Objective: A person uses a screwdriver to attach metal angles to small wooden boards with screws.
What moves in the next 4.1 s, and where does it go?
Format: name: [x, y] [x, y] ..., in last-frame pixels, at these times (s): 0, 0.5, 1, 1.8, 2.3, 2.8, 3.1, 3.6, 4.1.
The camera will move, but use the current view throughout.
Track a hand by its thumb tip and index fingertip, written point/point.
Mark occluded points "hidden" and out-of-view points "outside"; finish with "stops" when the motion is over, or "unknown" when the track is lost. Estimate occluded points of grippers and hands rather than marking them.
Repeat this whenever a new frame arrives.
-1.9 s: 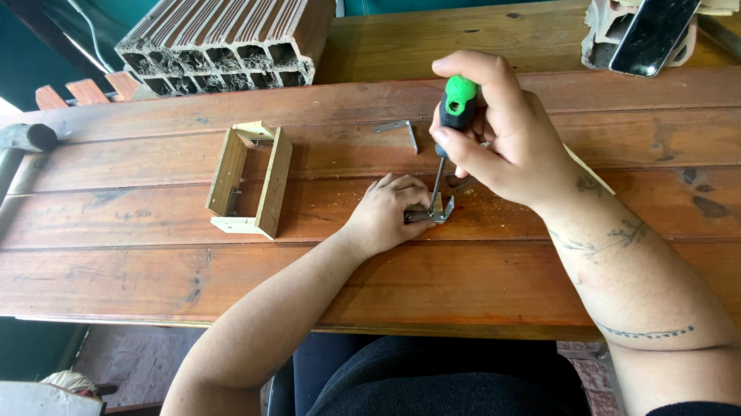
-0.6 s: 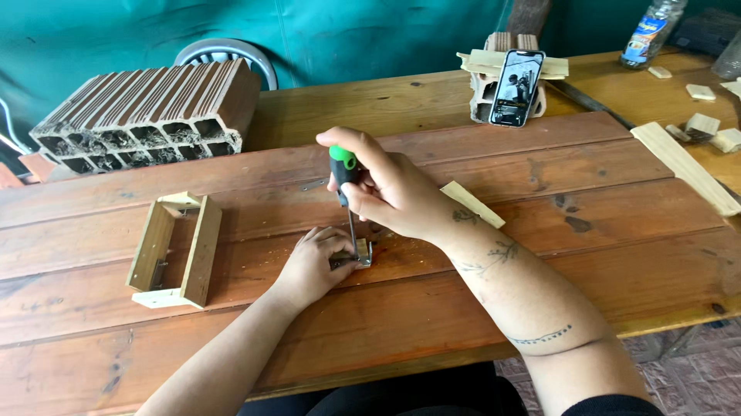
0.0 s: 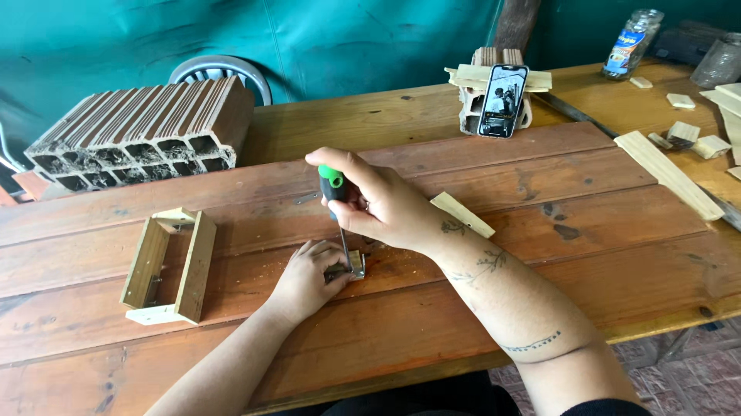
green and black screwdriver: [336, 206] [339, 199] [346, 189] [338, 208] [327, 214] [343, 197] [341, 201] [332, 187] [338, 183]
small wooden board with metal angle attached: [347, 266] [347, 266] [346, 267] [346, 266] [346, 264] [345, 266] [346, 273] [336, 279] [343, 275]
right hand: [333, 204]/[314, 153] [326, 200]/[317, 143] [331, 191]/[335, 133] [335, 206]/[313, 159] [319, 217]/[299, 168] [331, 206]/[319, 150] [343, 216]/[316, 170] [327, 201]/[311, 152] [328, 196]/[324, 145]

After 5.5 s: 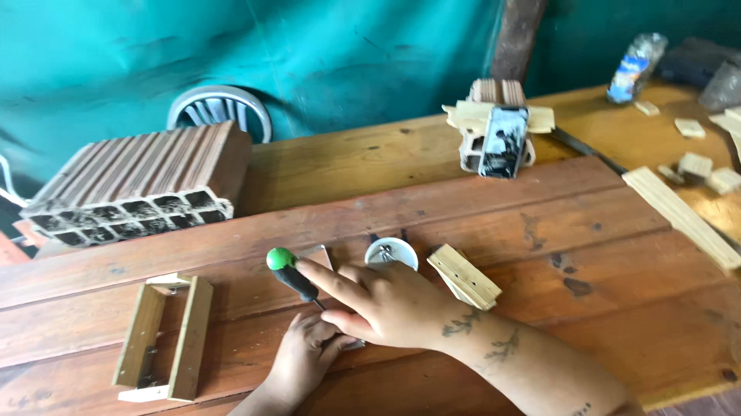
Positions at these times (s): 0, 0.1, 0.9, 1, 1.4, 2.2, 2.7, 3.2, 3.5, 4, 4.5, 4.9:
green and black screwdriver: [303, 288] [301, 284] [330, 288] [324, 291] [318, 292] [317, 291] [310, 290] [312, 302] [313, 292] [335, 278] [318, 276] [323, 286]
small wooden board with metal angle attached: [350, 342] [351, 341] [349, 330] [347, 329] [349, 328] [348, 328] [347, 340] [331, 344] [339, 339] [349, 330] stops
left hand: [355, 339]/[351, 332] [355, 338]/[350, 330] [356, 337]/[347, 338] [354, 337]/[351, 336] [353, 334]/[349, 335] [352, 336]/[351, 334] [351, 337]/[346, 330] [349, 340]/[347, 314] [353, 340]/[348, 327] [356, 341]/[354, 333] [352, 335]/[350, 332] [354, 337]/[350, 340]
right hand: [328, 317]/[302, 264] [329, 316]/[305, 269] [453, 243]/[437, 227] [475, 227]/[464, 210] [495, 194]/[496, 175] [380, 268]/[367, 250] [315, 293]/[271, 260] [313, 311]/[278, 275] [313, 304]/[291, 262] [317, 284]/[312, 233] [310, 289]/[292, 233] [321, 301]/[307, 238]

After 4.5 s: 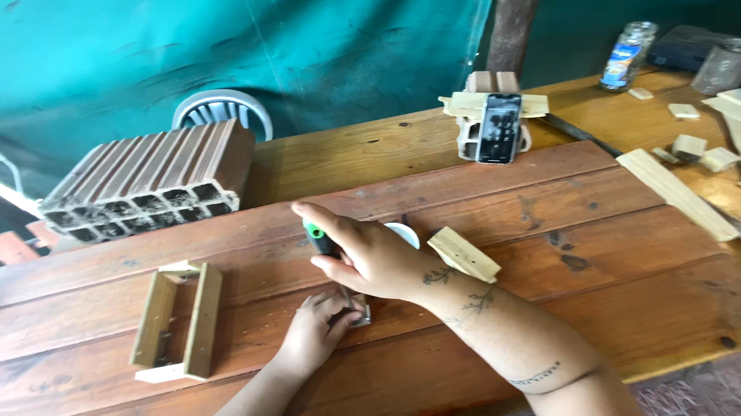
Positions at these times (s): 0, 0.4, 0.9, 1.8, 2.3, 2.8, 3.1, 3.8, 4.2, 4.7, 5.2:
green and black screwdriver: [326, 248] [249, 272] [288, 273] [319, 264] [319, 264] [319, 262] [320, 261] [320, 261] [331, 242] [317, 278] [270, 326]
left hand: [360, 313]/[358, 310] [362, 314]/[358, 317] [359, 313]/[360, 313] [359, 317]/[359, 316] [358, 319]/[358, 317] [356, 319]/[357, 316] [357, 319]/[358, 318] [356, 318]/[357, 316] [359, 315]/[358, 315] [357, 315]/[357, 314] [359, 329]/[350, 311]
right hand: [320, 263]/[302, 207] [330, 275]/[315, 214] [342, 276]/[320, 220] [488, 159]/[496, 132] [490, 162]/[490, 142] [505, 159]/[505, 131] [507, 159]/[504, 133] [480, 153]/[472, 144] [325, 270]/[306, 206] [328, 253]/[293, 211] [326, 261]/[303, 209]

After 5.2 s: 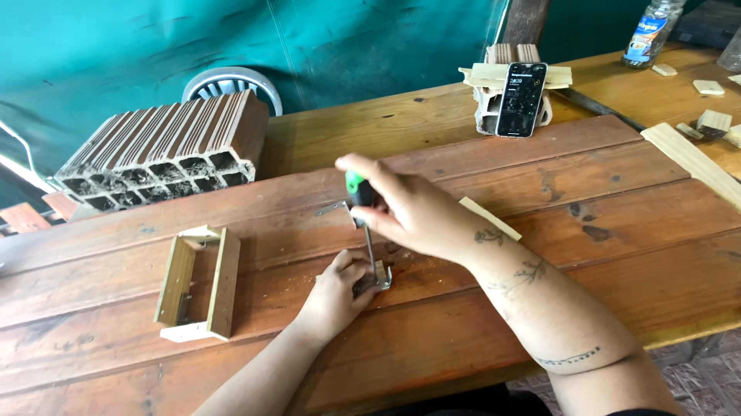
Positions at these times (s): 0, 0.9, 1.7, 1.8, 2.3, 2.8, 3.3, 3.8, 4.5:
green and black screwdriver: [361, 214] [363, 227] [374, 239] [368, 242] [381, 238] [373, 250] stops
small wooden board with metal angle attached: [373, 277] [369, 275] [342, 275] [342, 276] [347, 266] [340, 265] [322, 258] [318, 258] [312, 249]
small wooden board with drilled holes: [491, 218] [491, 218] [491, 218] [491, 218] [491, 218] [491, 218] [471, 217] [404, 261] [391, 295]
left hand: [381, 292]/[372, 274] [375, 284]/[373, 279] [344, 301]/[338, 263] [345, 301]/[341, 260] [336, 284]/[344, 254] [328, 275]/[324, 244] [316, 258]/[306, 243] [324, 256]/[311, 240] [315, 250]/[317, 227]
right hand: [359, 213]/[339, 157] [350, 230]/[355, 177] [401, 246]/[412, 253] [394, 251]/[398, 257] [403, 250]/[394, 244] [414, 232]/[406, 213] [468, 239]/[469, 190] [411, 295]/[399, 237] [404, 312]/[378, 286]

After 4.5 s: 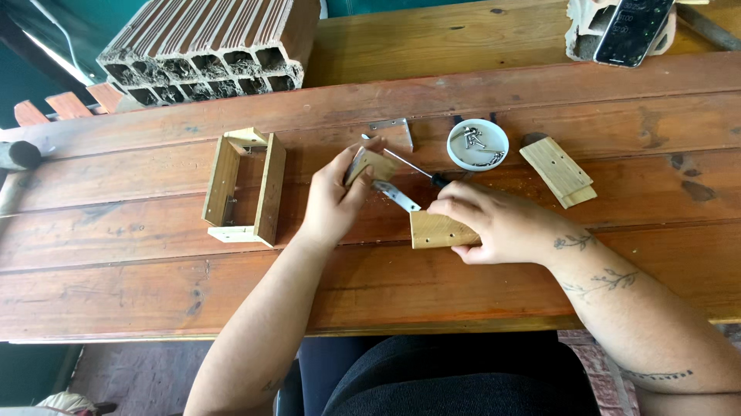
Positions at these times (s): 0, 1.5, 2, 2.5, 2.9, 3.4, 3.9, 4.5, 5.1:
small wooden board with metal angle attached: [370, 166] [365, 203] [365, 202] [365, 203] [363, 203] [362, 203] [365, 203] [373, 200] [371, 199]
small wooden board with drilled holes: [446, 229] [409, 222] [408, 222] [410, 224] [409, 224] [408, 223] [410, 222] [418, 215] [416, 217]
left hand: [373, 168]/[379, 142] [379, 243]/[371, 198] [385, 246]/[378, 191] [378, 246]/[378, 202] [380, 248]/[373, 196] [381, 248]/[375, 198] [383, 244]/[378, 196] [390, 239]/[383, 196] [391, 239]/[383, 199]
right hand: [458, 249]/[434, 217] [419, 239]/[407, 225] [422, 242]/[408, 226] [418, 239]/[412, 224] [420, 237]/[409, 223] [421, 235]/[410, 222] [422, 239]/[411, 223] [431, 237]/[419, 217] [488, 153]/[487, 142]

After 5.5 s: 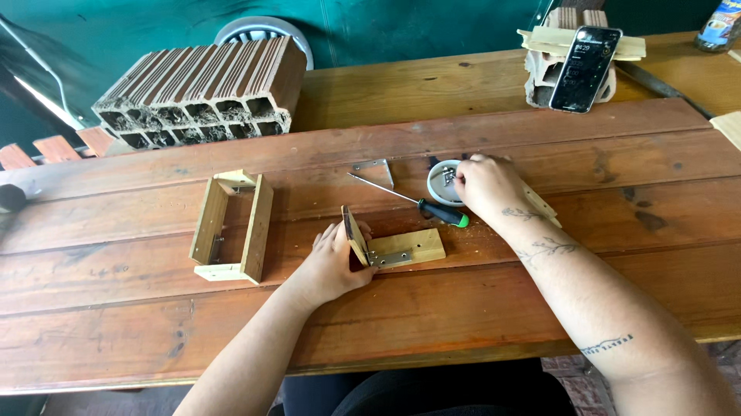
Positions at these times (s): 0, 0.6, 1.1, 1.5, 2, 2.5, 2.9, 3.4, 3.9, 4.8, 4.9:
small metal screw: hidden [471, 182] [400, 234] [384, 254] [378, 262] stops
left hand: [375, 274]/[366, 234] [374, 274]/[366, 232] [374, 274]/[367, 234] [375, 276]/[357, 219] [375, 275]/[364, 233] stops
right hand: [459, 179]/[460, 182] [466, 181]/[467, 179] [408, 232]/[404, 234] [390, 247]/[392, 252] [385, 257]/[392, 265] [387, 262]/[385, 260] [386, 261]/[386, 254] stops

